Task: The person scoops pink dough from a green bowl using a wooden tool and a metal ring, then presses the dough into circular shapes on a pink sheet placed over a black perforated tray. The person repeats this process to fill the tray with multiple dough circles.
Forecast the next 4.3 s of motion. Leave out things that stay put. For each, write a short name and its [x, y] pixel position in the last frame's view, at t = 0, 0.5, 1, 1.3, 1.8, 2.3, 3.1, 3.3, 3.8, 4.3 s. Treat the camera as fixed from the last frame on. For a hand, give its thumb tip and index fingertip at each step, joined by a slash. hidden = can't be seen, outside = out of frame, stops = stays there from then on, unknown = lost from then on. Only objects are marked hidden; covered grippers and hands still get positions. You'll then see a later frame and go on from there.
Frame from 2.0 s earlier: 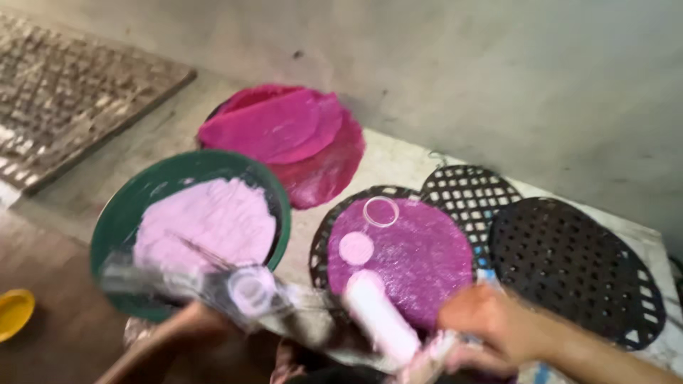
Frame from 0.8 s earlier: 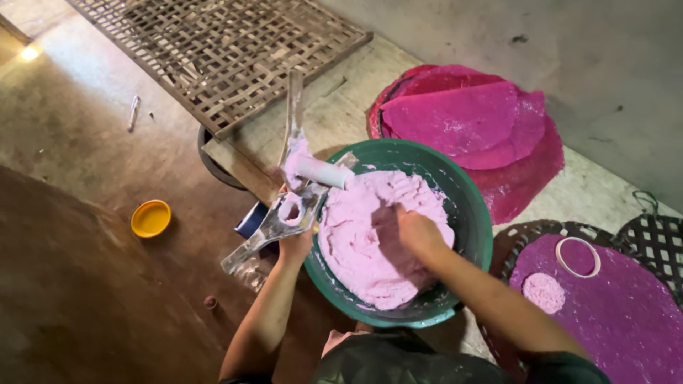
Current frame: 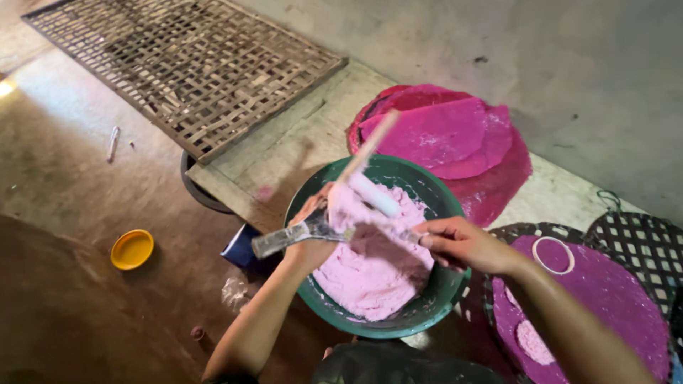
metal lever dough press: [336, 213] [355, 209] [347, 190] [351, 189] [374, 231] [363, 234] [338, 193] [328, 182] [324, 163] [637, 350]
long wooden spatula: [414, 237] [474, 246] [424, 238] [405, 252] [449, 252] [442, 261] [394, 234] [393, 269] [395, 276] [386, 250]
left hand: [344, 218]/[329, 187] [367, 230]/[359, 204] [358, 212]/[355, 177] [357, 193]/[335, 151] [387, 250]/[386, 228] [370, 250]/[368, 208] [345, 210]/[337, 186] [342, 196]/[329, 176] [347, 183]/[337, 166] [558, 368]/[575, 331]
right hand: [424, 242]/[407, 237] [449, 257]/[438, 237] [424, 251]/[417, 225] [414, 261]/[404, 236] [409, 262]/[406, 249] [403, 266]/[401, 254] [400, 251]/[387, 216] [407, 273]/[392, 243] [403, 285]/[387, 255] outside

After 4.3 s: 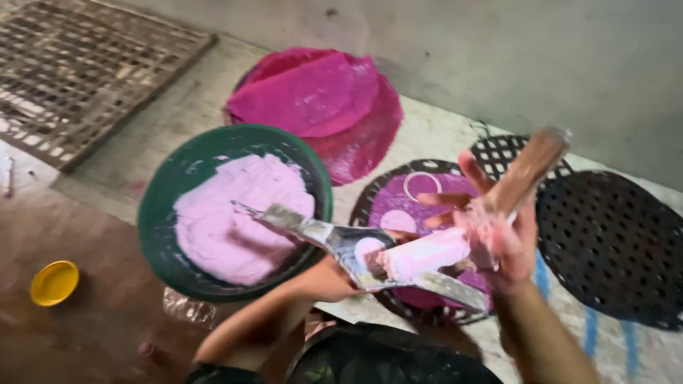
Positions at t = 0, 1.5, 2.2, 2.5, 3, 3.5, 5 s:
metal lever dough press: [416, 254] [575, 240] [592, 257] [588, 252] [472, 250] [448, 224] [438, 218]
thin white ring: [423, 188] [423, 206] [424, 235] [432, 229] [428, 231] stops
black perforated tray lined with a pink sheet: [427, 240] [457, 221] [450, 221] [454, 216] stops
left hand: [381, 287]/[391, 253] [403, 253]/[383, 225] [410, 268]/[385, 243] [423, 256]/[424, 235] [424, 196]/[445, 186] [385, 172]/[402, 171] [388, 162]/[398, 167]
right hand: [486, 230]/[487, 153] [554, 302]/[542, 267] [563, 318]/[543, 280] [559, 314]/[539, 277] [523, 292]/[481, 309] [489, 239]/[482, 278] [471, 232]/[470, 260]

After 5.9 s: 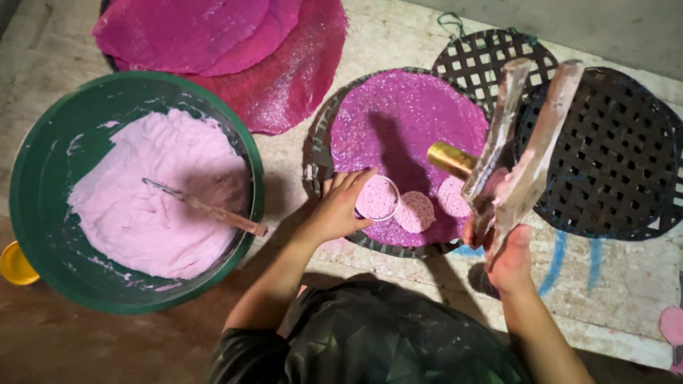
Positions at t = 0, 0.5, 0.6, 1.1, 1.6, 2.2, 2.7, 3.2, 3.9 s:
metal lever dough press: [507, 176] [495, 157] [478, 153] [372, 129] [371, 127] [381, 128] [376, 119] [405, 121] [518, 132]
thin white ring: [377, 198] [366, 149] [366, 149] [365, 153] [365, 153] [365, 153] [365, 153] [363, 155] [394, 118]
left hand: [371, 224]/[372, 169] [370, 177]/[356, 118] [376, 166]/[353, 104] [289, 73]/[304, 86] [299, 82]/[308, 95] [311, 74]/[318, 89] [309, 60]/[317, 75] [368, 169]/[337, 128] [426, 156]/[402, 72]
right hand: [533, 235]/[489, 193] [516, 214]/[471, 212] [503, 206]/[464, 209] [411, 131]/[423, 166] [407, 126]/[429, 152] [416, 127]/[429, 150] [411, 121]/[418, 135] [454, 139]/[453, 153] [543, 203]/[510, 178]

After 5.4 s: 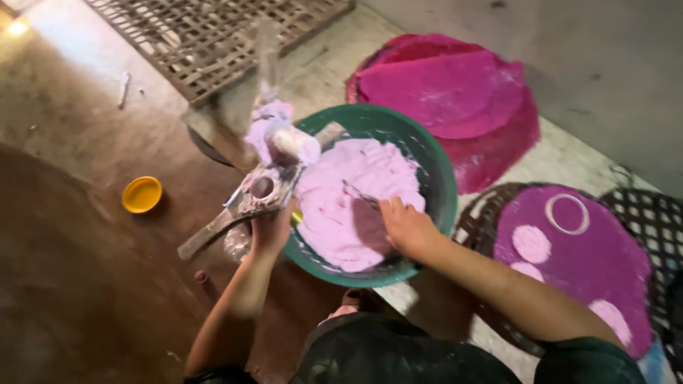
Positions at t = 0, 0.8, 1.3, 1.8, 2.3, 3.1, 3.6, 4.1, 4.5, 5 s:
metal lever dough press: [269, 171] [270, 172] [320, 176] [307, 168] [326, 153] [318, 191] [315, 188] [316, 174] [302, 166] [263, 114]
long wooden spatula: [376, 202] [363, 194] [398, 182] [391, 194] [380, 208] [463, 215] [457, 217] [465, 217] [394, 251] [406, 244]
left hand: [297, 199]/[295, 191] [291, 185]/[279, 171] [314, 165]/[314, 157] [323, 177]/[306, 151] [333, 164]/[295, 119] [334, 207]/[328, 173] [323, 198]/[312, 159] [329, 191]/[318, 154] [315, 173]/[303, 145] [300, 124]/[289, 108]
right hand: [389, 237]/[384, 205] [357, 207]/[353, 193] [400, 193]/[374, 184] [416, 215]/[391, 183] [382, 216]/[373, 184] [426, 227]/[408, 206] [426, 228]/[405, 206] [435, 229]/[411, 202] [375, 236]/[360, 208] [395, 232]/[383, 196]

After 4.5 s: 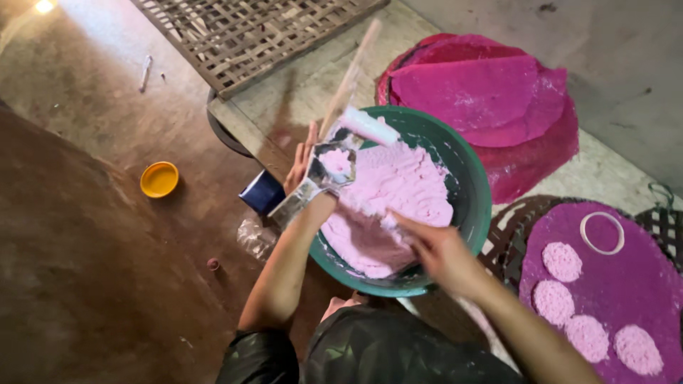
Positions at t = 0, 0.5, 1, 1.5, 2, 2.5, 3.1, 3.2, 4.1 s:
metal lever dough press: [333, 155] [300, 99] [613, 325] outside outside outside outside outside outside
long wooden spatula: [418, 247] [429, 241] [378, 185] stops
thin white ring: [602, 233] [602, 233] [602, 233] [602, 233] [602, 233] [546, 223] [523, 261] [522, 266] [515, 278]
black perforated tray lined with a pink sheet: [592, 293] [592, 293] [592, 293] [592, 293] [577, 281] [576, 272] [573, 277] [580, 285] [579, 295]
left hand: [346, 164]/[336, 133] [339, 111]/[328, 93] [559, 316]/[553, 290] [630, 368]/[633, 379] [565, 199]/[557, 166] [498, 264]/[486, 238] [500, 304]/[501, 281] [499, 311]/[502, 288] [488, 323]/[495, 303]
right hand: [408, 235]/[394, 205] [427, 231]/[415, 192] outside outside outside/[663, 373] outside outside outside outside

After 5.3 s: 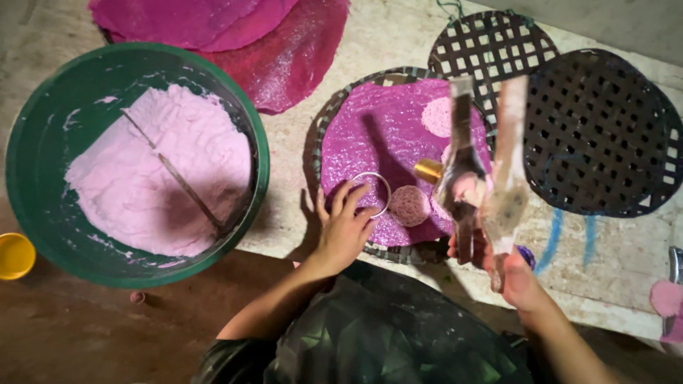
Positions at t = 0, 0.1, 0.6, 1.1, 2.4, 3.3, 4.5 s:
metal lever dough press: [482, 187] [464, 188] [406, 185] [383, 180] [372, 162] [479, 152] [364, 122]
thin white ring: [367, 195] [369, 195] [366, 196] [364, 197] [364, 197] [354, 152] [350, 153]
left hand: [376, 222]/[376, 202] [384, 211]/[371, 173] [320, 116]/[337, 119] [301, 124]/[313, 123] [291, 102]/[313, 106] [362, 178]/[345, 111] [278, 69]/[297, 84]
right hand: [517, 256]/[461, 224] [507, 249]/[451, 228] [464, 189]/[445, 225] [420, 191]/[431, 230] [414, 179]/[414, 183] [514, 211]/[456, 196] [399, 129]/[414, 150]

